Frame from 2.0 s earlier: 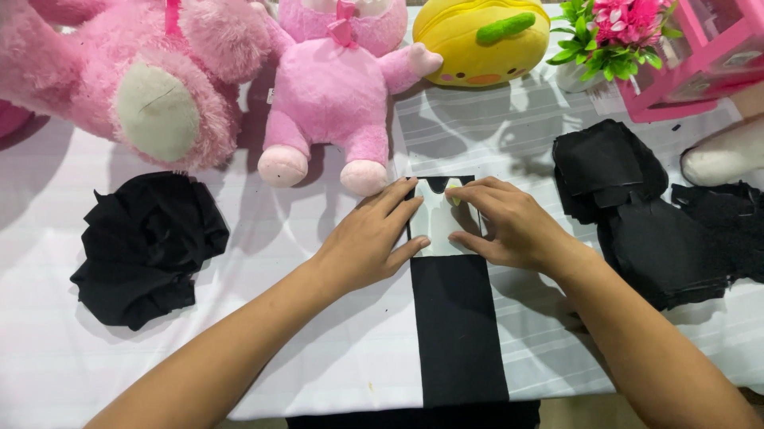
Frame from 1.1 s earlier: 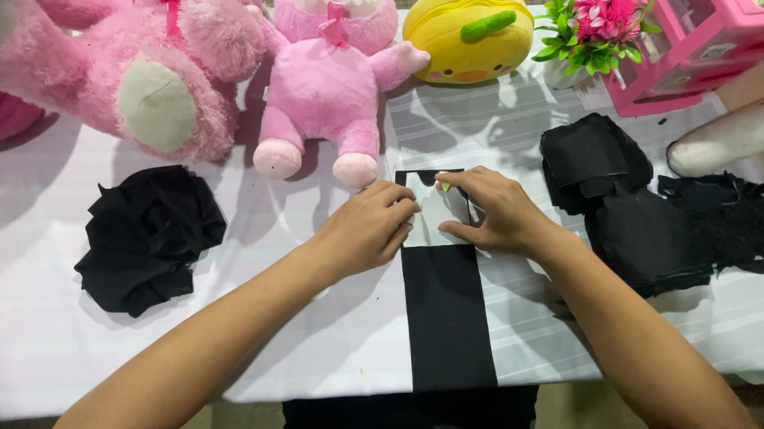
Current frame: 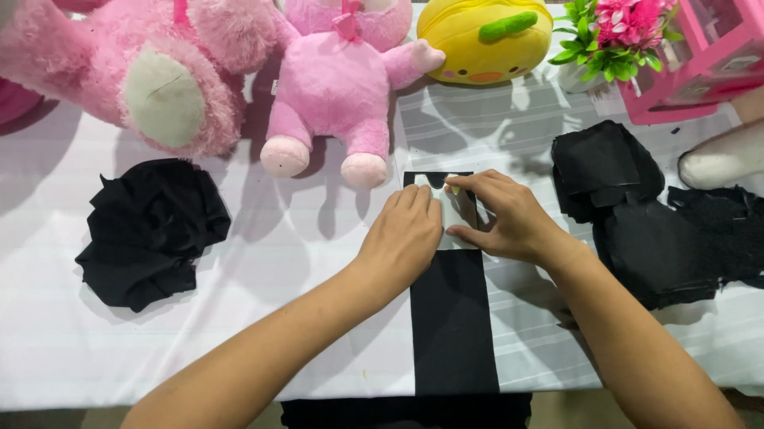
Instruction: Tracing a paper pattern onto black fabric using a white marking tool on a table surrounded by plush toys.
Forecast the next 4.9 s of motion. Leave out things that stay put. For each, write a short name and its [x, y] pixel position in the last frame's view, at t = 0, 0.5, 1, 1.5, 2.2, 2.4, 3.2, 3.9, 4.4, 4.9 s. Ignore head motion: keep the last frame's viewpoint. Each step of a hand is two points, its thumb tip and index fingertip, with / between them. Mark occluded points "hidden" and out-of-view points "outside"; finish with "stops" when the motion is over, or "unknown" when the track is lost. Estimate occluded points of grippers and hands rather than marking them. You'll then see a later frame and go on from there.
small yellow-green tailor's chalk: [455, 189] [471, 182] [474, 166] [436, 147] [407, 193] [405, 195] [409, 190] hidden hidden [402, 199]
left hand: [424, 228]/[425, 213] [439, 221]/[431, 211] [450, 230]/[435, 212] [446, 232]/[434, 205] [451, 244]/[439, 230] [450, 247]/[439, 238] [447, 249]/[438, 237] stops
right hand: [450, 228]/[448, 179] [470, 186]/[464, 173] [481, 169]/[471, 156] [445, 146]/[438, 140] [411, 185]/[405, 187] [408, 187]/[403, 192] [410, 184]/[402, 184] [401, 194]/[394, 196] [395, 197]/[386, 199] [399, 192]/[389, 195]

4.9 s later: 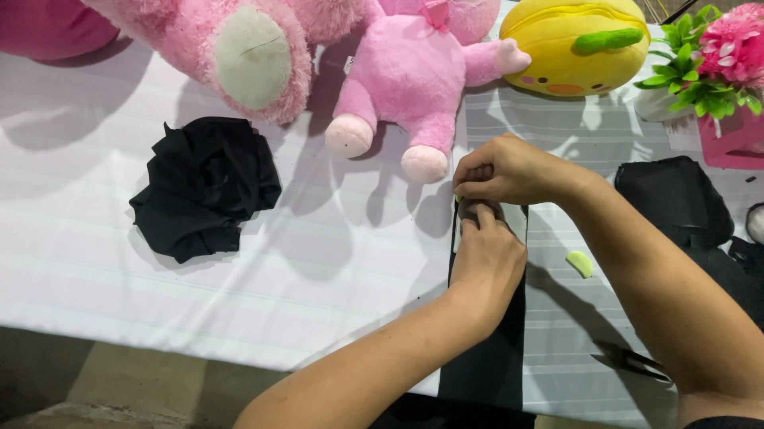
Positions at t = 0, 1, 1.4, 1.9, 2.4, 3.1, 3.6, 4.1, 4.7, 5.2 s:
small yellow-green tailor's chalk: [458, 198] [465, 190] [457, 190] hidden hidden [470, 170] [473, 170] [465, 181] [459, 189] [453, 196]
left hand: [487, 257]/[487, 244] [487, 258]/[485, 244] [486, 260]/[484, 247] [487, 260]/[485, 245] [487, 259]/[483, 242] [485, 258]/[482, 237] [486, 256]/[484, 229] [484, 259]/[484, 238] [485, 264]/[488, 249] [485, 264]/[488, 246]
right hand: [457, 191]/[446, 191] [464, 185]/[454, 186] [457, 184]/[450, 186] [464, 180]/[456, 180] [464, 180]/[461, 181] [469, 165]/[468, 166] [474, 164]/[474, 166] [462, 175]/[462, 176] [450, 184]/[456, 186] [448, 191]/[451, 194]

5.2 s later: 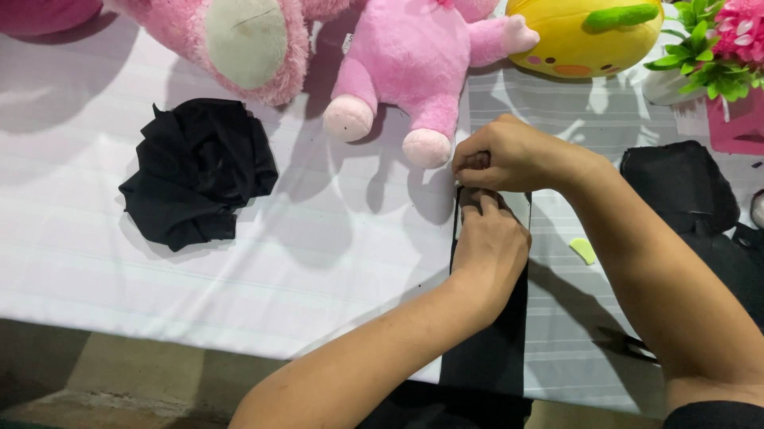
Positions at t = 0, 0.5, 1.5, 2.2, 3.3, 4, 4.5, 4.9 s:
white paper pattern: [510, 205] [508, 200] [508, 201] [509, 199] [510, 197] [498, 219] [481, 306] [472, 292]
small yellow-green tailor's chalk: [458, 182] [464, 162] [462, 179] [535, 173] [538, 190] [551, 202] [545, 231] [561, 191]
left hand: [489, 252]/[493, 234] [490, 248]/[489, 227] [488, 252]/[488, 230] [495, 218]/[491, 191] [497, 225]/[505, 194] [464, 247]/[484, 212] [443, 309]/[476, 294] [445, 292]/[466, 233]
right hand: [453, 177]/[456, 180] [465, 156]/[465, 157] [464, 177]/[454, 178] [541, 170]/[543, 169] [547, 189]/[547, 186] [565, 204]/[556, 198] [559, 234]/[551, 223] [574, 192]/[554, 186]

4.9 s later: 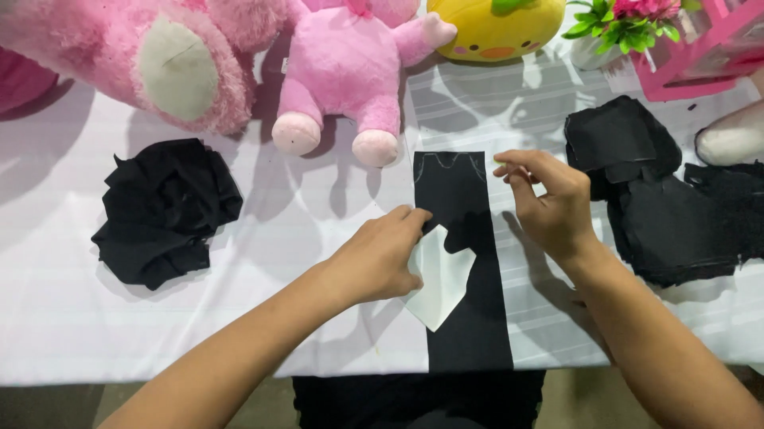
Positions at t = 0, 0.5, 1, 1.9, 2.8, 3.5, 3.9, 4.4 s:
white paper pattern: [438, 276] [442, 227] [478, 371] [481, 207] [477, 197] [467, 202] [467, 194] [467, 192]
small yellow-green tailor's chalk: [500, 166] [511, 162] [472, 187] [531, 146] [514, 148] [484, 187] [483, 183] [484, 177]
long black fabric strip: [481, 267] [469, 278] [463, 258] [471, 270] stops
left hand: [413, 281]/[423, 222] [413, 212]/[413, 209] [458, 337]/[452, 333] [445, 198]/[448, 193] [437, 185]/[450, 147] [450, 204]/[442, 151] [454, 216]/[444, 153] [453, 214]/[447, 160]
right hand: [513, 164]/[493, 162] [522, 164]/[501, 157] [481, 205]/[468, 180] [523, 175]/[526, 135] [503, 189]/[512, 137] [477, 220]/[477, 173] [475, 218]/[476, 169] [473, 213]/[475, 165]

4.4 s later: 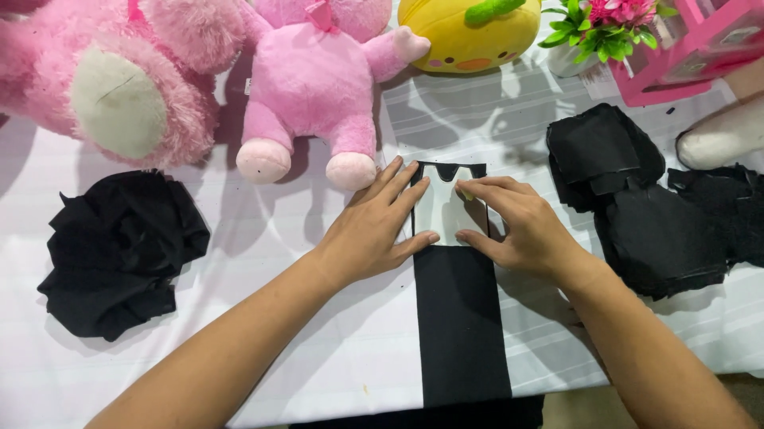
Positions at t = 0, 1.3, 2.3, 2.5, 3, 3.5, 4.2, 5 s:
small yellow-green tailor's chalk: [466, 194] [465, 193] [464, 194] [465, 194] [467, 190] [514, 183] [435, 250] [422, 248]
left hand: [436, 236]/[426, 178] [434, 232]/[423, 181] [404, 237]/[409, 231] [417, 223]/[438, 217] [417, 225]/[455, 227] [417, 232]/[467, 236] [417, 236]/[463, 235] [419, 239]/[456, 239]
right hand: [456, 233]/[456, 182] [457, 231]/[456, 181] [458, 232]/[454, 182] [459, 232]/[455, 182] [461, 229]/[459, 177] [520, 192]/[514, 161] [444, 254]/[435, 249] [436, 249]/[432, 251]

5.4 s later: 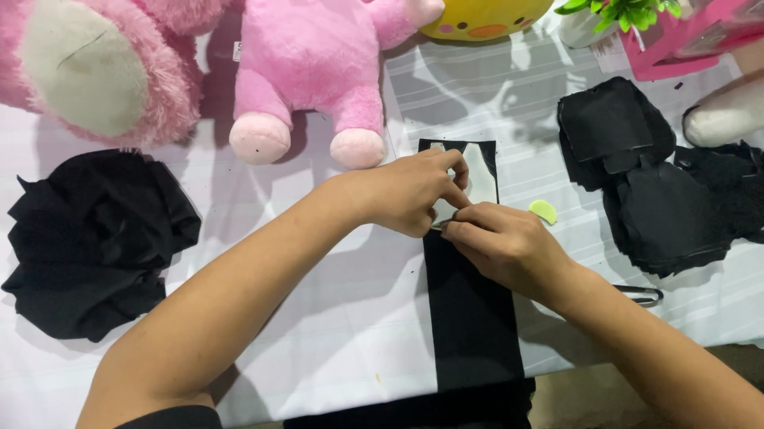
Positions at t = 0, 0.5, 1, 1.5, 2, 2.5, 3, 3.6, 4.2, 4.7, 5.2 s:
white paper pattern: [472, 185] [471, 186] [473, 186] [471, 187] [471, 187] [472, 188] [471, 188] [471, 192] [473, 202] stops
small yellow-green tailor's chalk: [436, 229] [447, 229] [448, 226] [460, 223] [463, 227] [476, 247] [468, 337] [468, 386] [514, 292] [470, 241] [483, 239]
left hand: [428, 221]/[468, 218] [427, 218]/[471, 218] [426, 218]/[469, 218] [426, 220]/[469, 220] [425, 219]/[472, 217] [434, 219]/[479, 213] [429, 213]/[483, 220] [426, 216]/[480, 225] [445, 241]/[480, 228] stops
right hand: [453, 230]/[447, 231] [465, 230]/[459, 233] [463, 228]/[458, 234] [476, 226]/[468, 231] [481, 227]/[475, 233] [492, 247]/[484, 245] [475, 338]/[472, 333] [478, 388]/[466, 381] [525, 300]/[525, 296] [483, 244]/[477, 246] [499, 239]/[490, 246]

